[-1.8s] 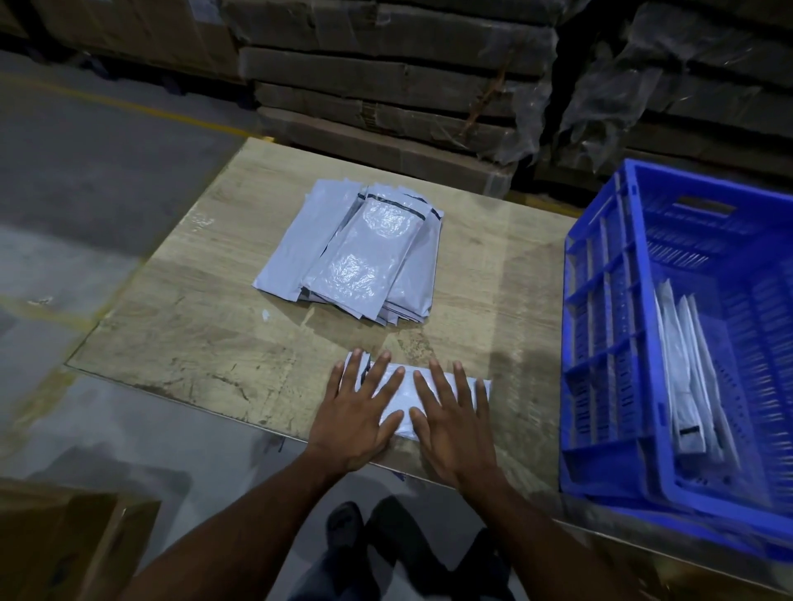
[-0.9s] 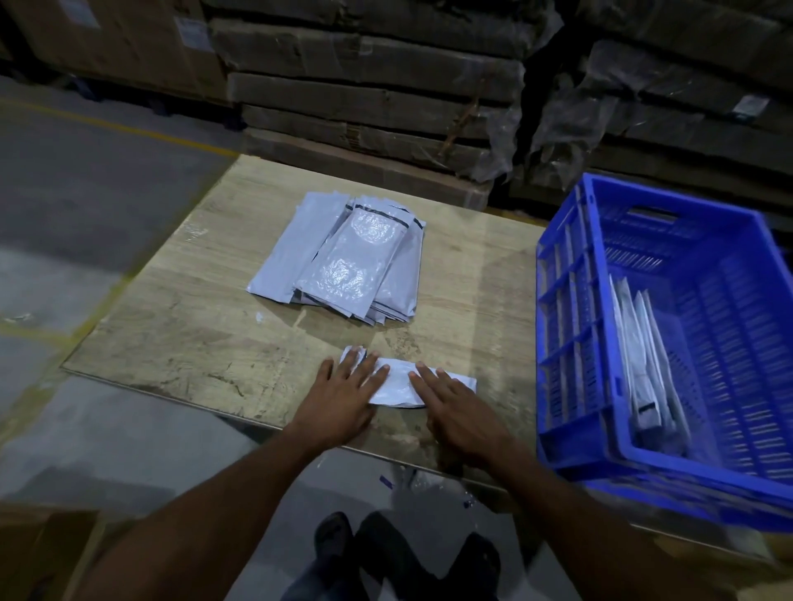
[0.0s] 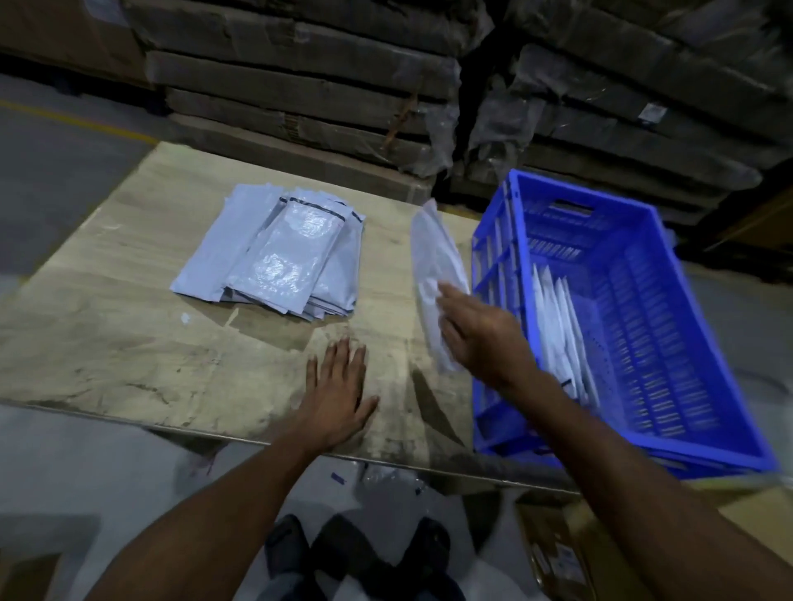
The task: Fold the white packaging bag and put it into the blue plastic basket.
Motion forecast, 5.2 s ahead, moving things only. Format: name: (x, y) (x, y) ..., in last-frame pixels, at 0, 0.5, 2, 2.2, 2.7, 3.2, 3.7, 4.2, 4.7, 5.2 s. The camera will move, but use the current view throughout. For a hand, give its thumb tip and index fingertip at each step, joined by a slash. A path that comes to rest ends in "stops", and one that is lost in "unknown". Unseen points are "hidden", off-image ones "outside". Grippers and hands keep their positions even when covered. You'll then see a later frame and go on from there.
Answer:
white packaging bag: (439, 283) (635, 234) (591, 353) (588, 349) (588, 349) hidden hidden hidden hidden hidden
white packaging bag: (289, 252) (289, 252) (289, 252) (289, 252) (289, 252) (291, 252) (326, 328) (345, 373) (318, 382) (322, 383)
left hand: (375, 392)/(356, 345) (432, 382)/(428, 344) (438, 387)/(439, 344) (425, 387)/(412, 353) (314, 372)/(287, 352) (304, 369)/(272, 338) (288, 359)/(282, 321) (267, 380)/(282, 337) (326, 389)/(326, 370) (329, 386)/(326, 357)
right hand: (446, 319)/(439, 300) (627, 264)/(627, 238) (579, 347)/(579, 322) (582, 299)/(578, 277) (376, 308)/(366, 287) (313, 311)/(303, 293) (309, 376)/(316, 375) (354, 402)/(344, 365) (339, 385)/(343, 363) (341, 387)/(342, 355)

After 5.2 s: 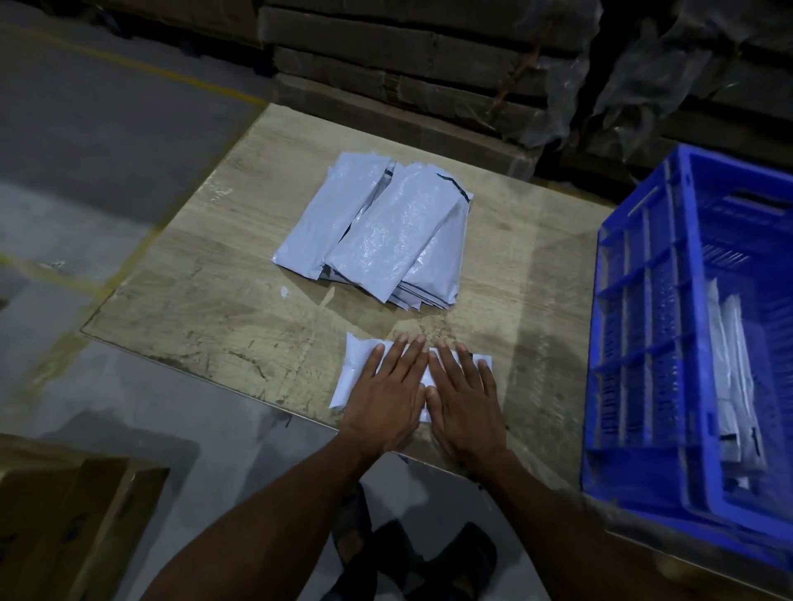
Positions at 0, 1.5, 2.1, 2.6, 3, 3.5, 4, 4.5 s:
white packaging bag: (413, 379) (415, 381) (413, 380) (408, 381) (411, 381) (411, 381) (417, 365) (410, 361)
left hand: (420, 384)/(419, 351) (394, 392)/(371, 340) (383, 386)/(379, 342) (410, 381)/(412, 354) (386, 386)/(378, 343) (385, 388)/(379, 344) (391, 405)/(387, 348) (373, 386)/(386, 353)
right hand: (434, 387)/(437, 352) (433, 390)/(437, 356) (421, 390)/(430, 357) (438, 385)/(440, 356) (440, 396)/(453, 359) (423, 400)/(439, 355) (436, 401)/(432, 361) (432, 431)/(422, 407)

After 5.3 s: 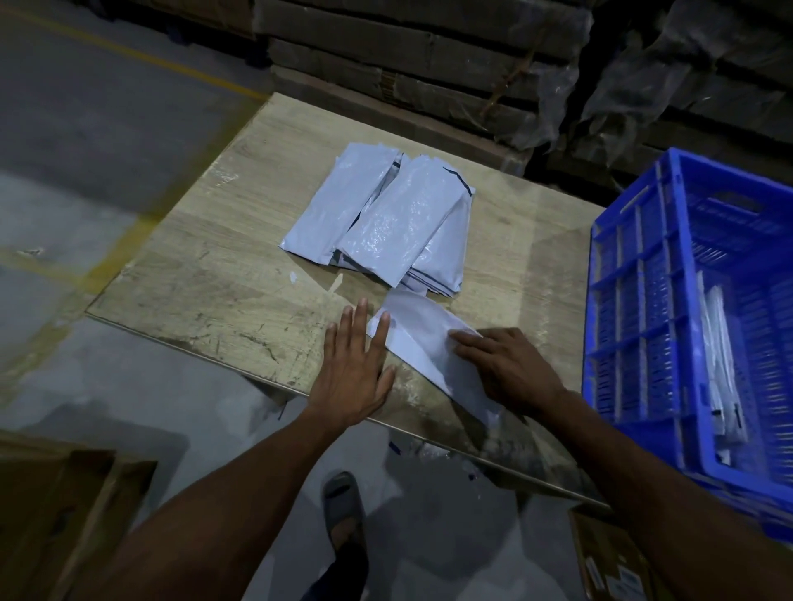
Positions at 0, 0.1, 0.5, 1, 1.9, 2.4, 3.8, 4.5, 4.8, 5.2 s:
white packaging bag: (436, 351) (433, 349) (431, 368) (427, 369) (427, 370) (432, 370) (487, 315) outside outside (772, 387)
left hand: (390, 369)/(381, 314) (391, 368)/(383, 317) (417, 360)/(408, 324) (428, 370)/(429, 337) (406, 374)/(402, 331) (416, 383)/(406, 331) (418, 364)/(396, 304) (538, 390)/(535, 346) (544, 393)/(548, 346) (543, 394)/(546, 343)
right hand: (488, 376)/(460, 352) (473, 371)/(456, 348) (439, 388)/(428, 361) (437, 384)/(445, 353) (443, 379)/(448, 348) (442, 388)/(455, 343) (515, 364)/(503, 353) outside outside (764, 398)/(758, 395)

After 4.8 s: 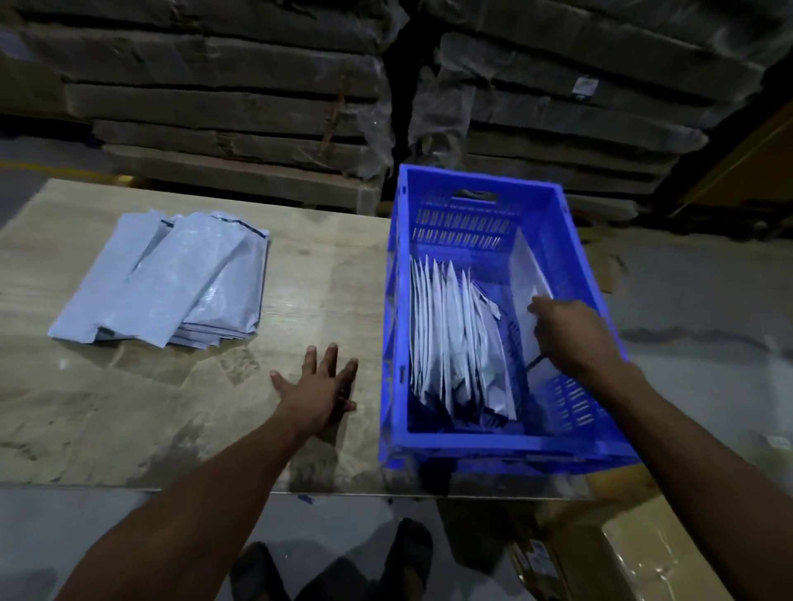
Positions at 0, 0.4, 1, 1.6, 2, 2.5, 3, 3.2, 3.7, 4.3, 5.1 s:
white packaging bag: (534, 310) (509, 345) (502, 339) (494, 338) (494, 338) (494, 338) (494, 338) (494, 338) hidden hidden hidden
white packaging bag: (175, 278) (175, 278) (175, 278) (175, 278) (175, 278) (175, 278) (175, 278) (175, 278) (177, 278) (235, 364) (229, 415)
left hand: (353, 405)/(354, 359) (353, 407)/(351, 357) (353, 407)/(353, 357) (351, 407)/(352, 356) (355, 404)/(350, 356) (352, 401)/(345, 360) (218, 413)/(204, 399) (192, 403)/(178, 380) (183, 393)/(133, 366) (185, 419)/(180, 369) (223, 421)/(232, 394)
right hand: (549, 325)/(540, 312) (508, 356)/(508, 354) (491, 348)/(487, 337) (500, 356)/(489, 341) (496, 352)/(488, 344) (487, 313)/(487, 294) (274, 310)/(270, 293) (232, 338)/(221, 322) (191, 332)/(182, 320) (246, 378)/(227, 354) (233, 408)/(238, 389)

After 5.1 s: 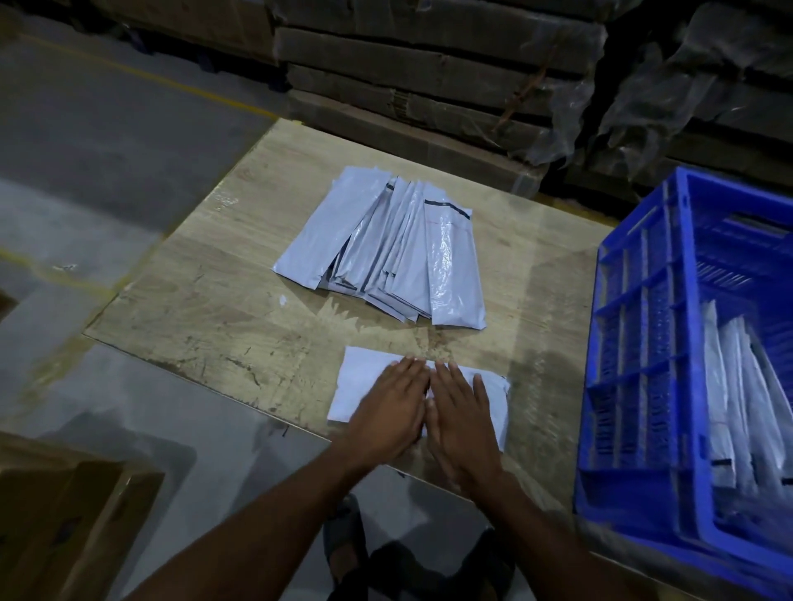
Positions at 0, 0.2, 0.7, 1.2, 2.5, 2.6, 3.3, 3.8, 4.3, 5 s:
white packaging bag: (419, 397) (422, 395) (420, 396) (421, 394) (416, 392) (415, 393) (421, 393) (425, 387) (427, 381) (428, 381)
left hand: (416, 402)/(422, 375) (418, 400)/(424, 365) (415, 403)/(419, 368) (396, 403)/(390, 358) (426, 400)/(434, 372) (417, 399)/(419, 369) (377, 397)/(368, 352) (385, 407)/(375, 354) (377, 396)/(388, 366) (371, 388)/(349, 341)
right hand: (435, 396)/(431, 373) (436, 401)/(436, 366) (433, 404)/(446, 368) (433, 408)/(448, 368) (441, 407)/(444, 372) (441, 408)/(443, 373) (430, 412)/(440, 372) (436, 427)/(433, 393) (439, 436)/(428, 427) (473, 421)/(445, 394)

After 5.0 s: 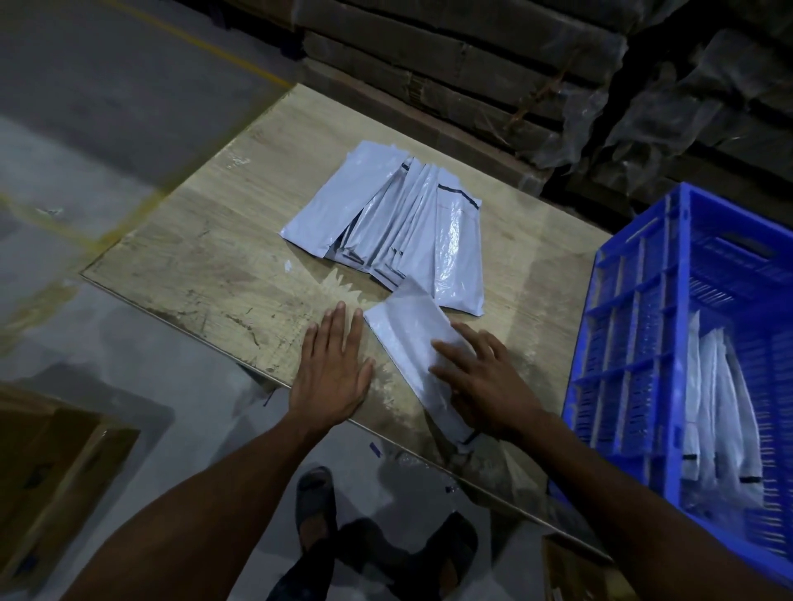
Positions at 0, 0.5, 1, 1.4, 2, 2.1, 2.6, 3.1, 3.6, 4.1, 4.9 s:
white packaging bag: (424, 359) (423, 392) (415, 386) (414, 387) (415, 388) (414, 388) (419, 385) (429, 373) (532, 314) outside (737, 417)
left hand: (368, 359)/(351, 313) (378, 375)/(378, 332) (379, 385)/(382, 343) (377, 385)/(379, 341) (372, 388)/(375, 350) (373, 388)/(376, 347) (385, 406)/(383, 344) (369, 379)/(395, 344) (433, 396)/(420, 342) (511, 423)/(515, 373) (522, 426)/(538, 374)
right hand: (462, 401)/(439, 372) (416, 406)/(399, 383) (415, 400)/(432, 360) (436, 399)/(455, 363) (408, 391)/(414, 354) (406, 394)/(420, 353) (423, 421)/(427, 421) (429, 429)/(416, 418) (549, 345)/(535, 312) outside (737, 456)/(726, 402)

